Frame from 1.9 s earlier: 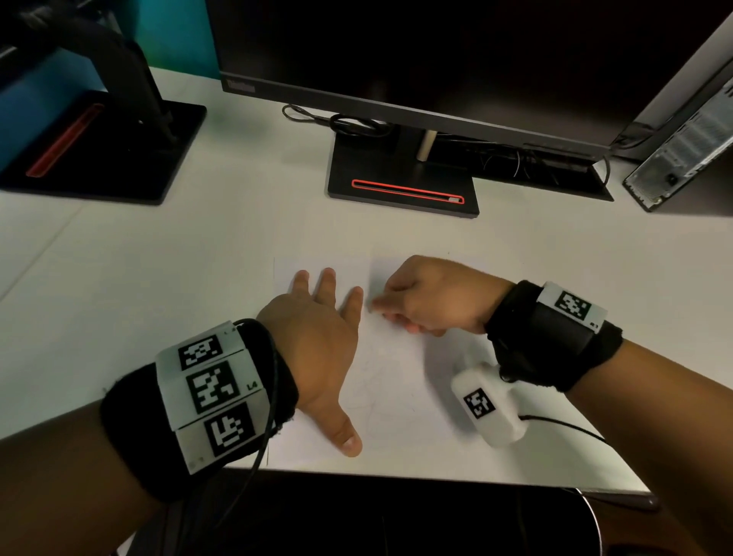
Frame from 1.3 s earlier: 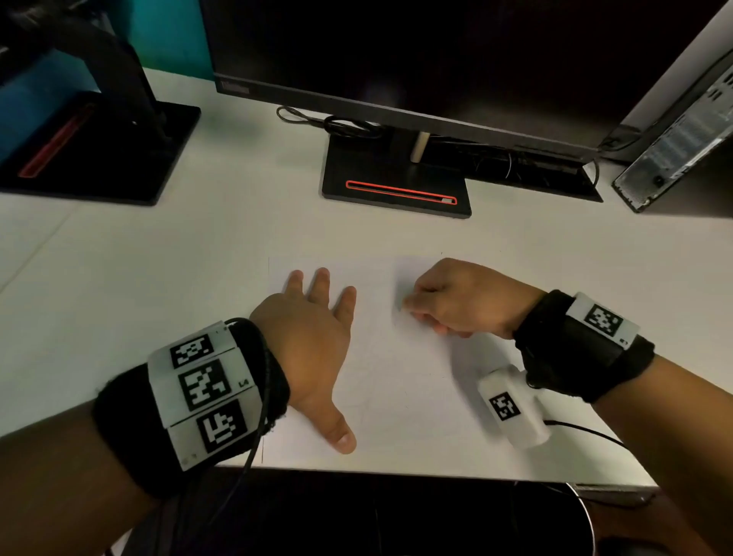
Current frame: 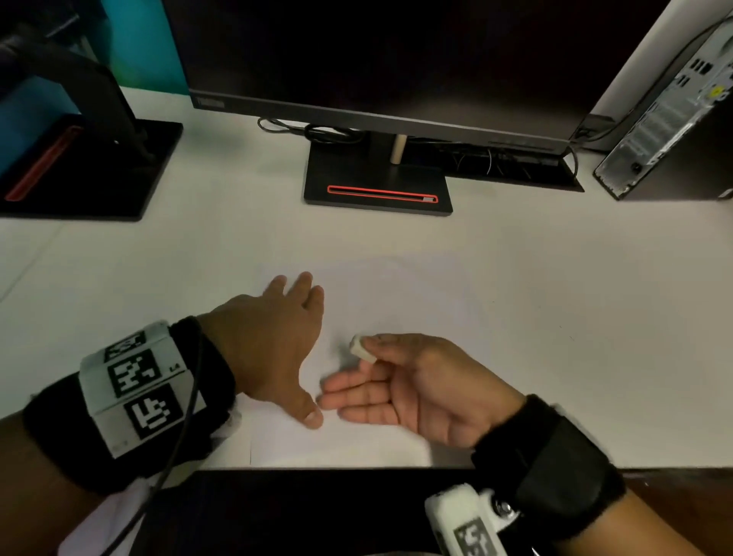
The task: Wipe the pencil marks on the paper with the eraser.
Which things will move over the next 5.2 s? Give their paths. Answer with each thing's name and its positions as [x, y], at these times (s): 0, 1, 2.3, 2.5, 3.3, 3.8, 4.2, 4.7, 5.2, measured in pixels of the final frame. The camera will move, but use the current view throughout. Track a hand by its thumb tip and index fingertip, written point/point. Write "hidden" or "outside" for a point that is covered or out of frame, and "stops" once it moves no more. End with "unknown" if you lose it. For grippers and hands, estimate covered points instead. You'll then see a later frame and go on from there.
small white eraser: [361, 350] [354, 313] [352, 275] [352, 271] [339, 274] [332, 280] [326, 301] [324, 321] [337, 315]
left hand: [324, 428]/[318, 286] [317, 431]/[314, 283] [316, 429]/[313, 284] [316, 431]/[314, 284] [314, 430]/[297, 284] stops
right hand: [360, 343]/[356, 375] [356, 313]/[376, 332] [353, 271]/[373, 294] [353, 266]/[374, 290] [340, 270]/[364, 295] [331, 275]/[357, 302] [328, 289]/[359, 312] [328, 306]/[361, 328] [341, 301]/[372, 324]

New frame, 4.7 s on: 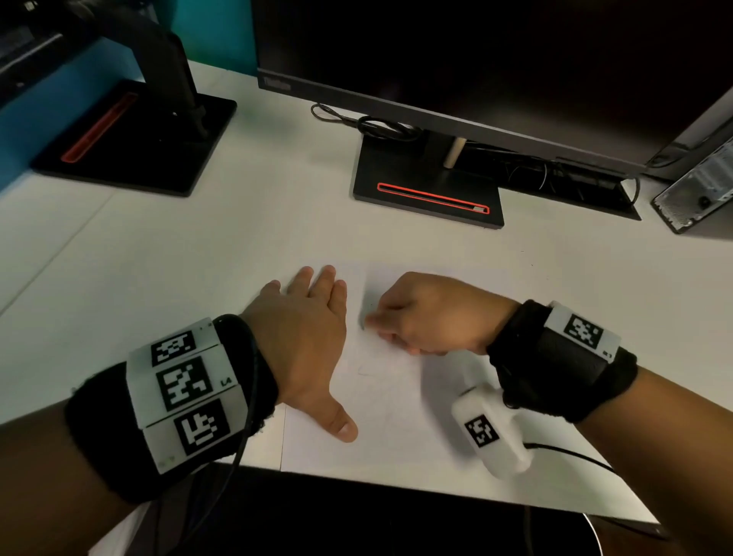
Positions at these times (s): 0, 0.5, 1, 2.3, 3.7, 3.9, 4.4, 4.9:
small white eraser: [365, 324] [379, 320] [393, 312] [379, 303] [344, 309] [350, 310] [393, 320] [407, 324]
right hand: [373, 310]/[403, 337] [386, 306]/[415, 335] [393, 304]/[422, 332] [378, 293]/[405, 323] [347, 298]/[382, 327] [349, 301]/[385, 329] [392, 313]/[429, 342] [407, 318]/[442, 348]

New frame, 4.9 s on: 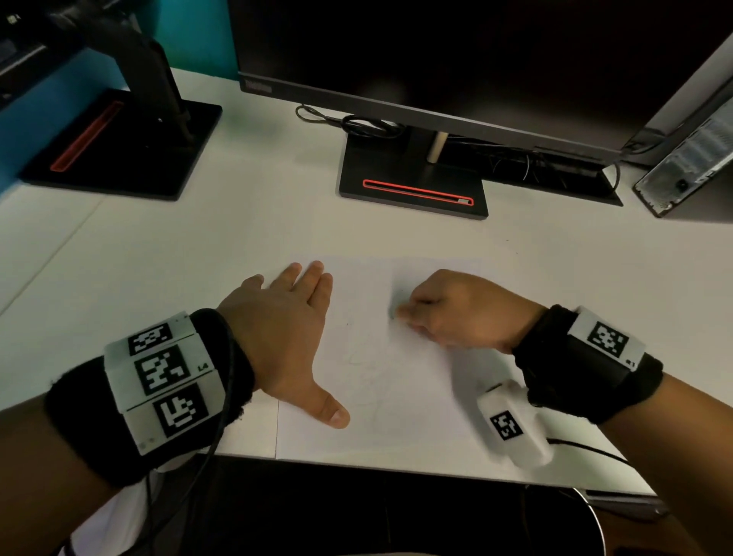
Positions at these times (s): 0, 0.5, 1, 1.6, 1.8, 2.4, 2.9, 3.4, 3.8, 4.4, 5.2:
small white eraser: [395, 314] [399, 329] [395, 351] [397, 323] [385, 339] [375, 327] [365, 323] [351, 331] [335, 362] [367, 333] [383, 335]
right hand: [395, 308]/[430, 336] [402, 318]/[438, 345] [400, 337]/[440, 361] [394, 320]/[435, 346] [385, 331]/[429, 353] [373, 321]/[416, 341] [361, 319]/[404, 342] [346, 327]/[392, 348] [335, 349]/[381, 363] [361, 332]/[408, 350] [380, 330]/[428, 349]

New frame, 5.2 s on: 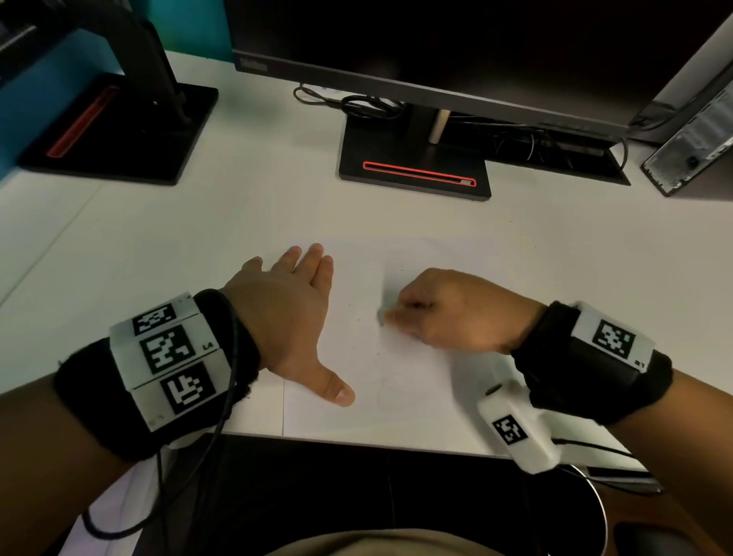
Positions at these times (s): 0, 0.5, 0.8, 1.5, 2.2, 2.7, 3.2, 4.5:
small white eraser: [384, 316] [398, 316] [404, 323] [414, 342] [422, 361] [416, 341] [404, 339] [377, 345]
left hand: [351, 399]/[324, 256] [352, 400]/[325, 257] [352, 400]/[325, 257] [354, 399]/[325, 257] [353, 401]/[325, 258] [353, 407]/[373, 279] stops
right hand: [380, 312]/[429, 330] [394, 314]/[442, 334] [401, 322]/[450, 343] [414, 335]/[466, 354] [422, 356]/[475, 372] [411, 342]/[456, 364] [399, 337]/[445, 360] [371, 343]/[421, 363]

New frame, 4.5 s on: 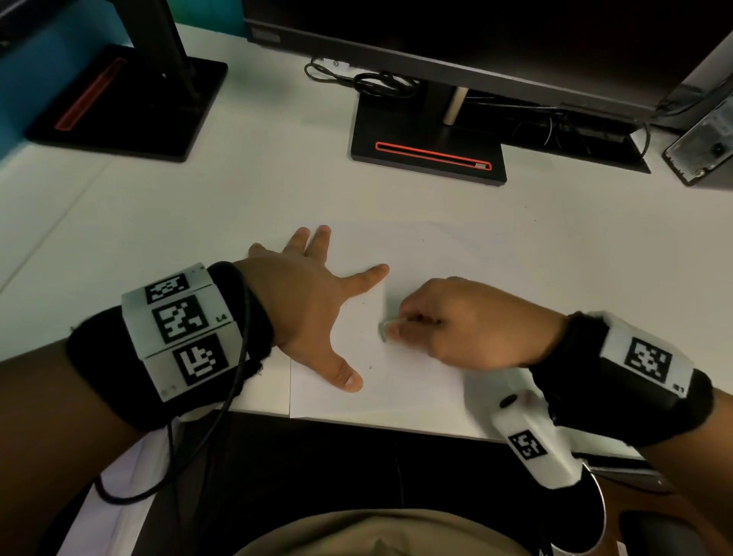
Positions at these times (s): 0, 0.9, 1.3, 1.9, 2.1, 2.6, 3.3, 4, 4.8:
small white eraser: [388, 328] [362, 350] [358, 319] [347, 306] [373, 316] [391, 351] [401, 345] [404, 353] [425, 347]
left hand: [360, 388]/[385, 260] [356, 395]/[383, 259] [357, 393]/[384, 259] [355, 392]/[373, 265] [356, 393]/[382, 256] [358, 394]/[389, 259] [359, 398]/[417, 298] stops
right hand: [382, 326]/[433, 347] [358, 345]/[409, 363] [359, 317]/[388, 345] [349, 301]/[368, 326] [367, 313]/[417, 337] [385, 350]/[435, 374] [399, 344]/[440, 371] [403, 348]/[452, 368] [421, 346]/[476, 361]

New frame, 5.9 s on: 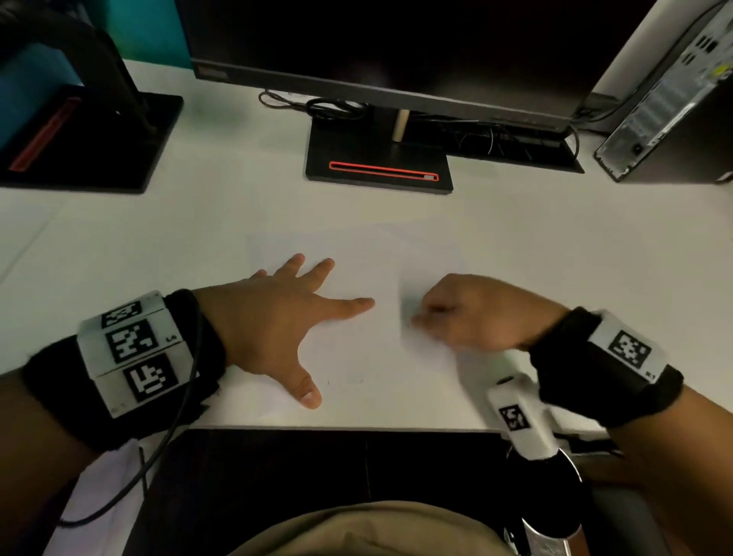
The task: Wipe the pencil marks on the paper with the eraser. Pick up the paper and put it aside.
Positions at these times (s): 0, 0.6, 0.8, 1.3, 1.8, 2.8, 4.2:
small white eraser: [416, 320] [470, 286] [430, 299] [389, 291] [479, 271] [558, 161] [187, 215]
white sheet of paper: [361, 313] [361, 313] [361, 313] [361, 313] [371, 304] [438, 148] [160, 196]
left hand: [316, 407]/[370, 294] [289, 284]/[281, 224] [286, 283]/[303, 229] [289, 281]/[308, 229] [289, 266]/[294, 239] [348, 123]/[325, 62] [72, 216]/[51, 198]
right hand: [414, 316]/[453, 333] [465, 281]/[480, 305] [426, 295]/[446, 327] [392, 281]/[419, 303] [477, 269]/[498, 292] [555, 158]/[539, 165] [185, 221]/[203, 219]

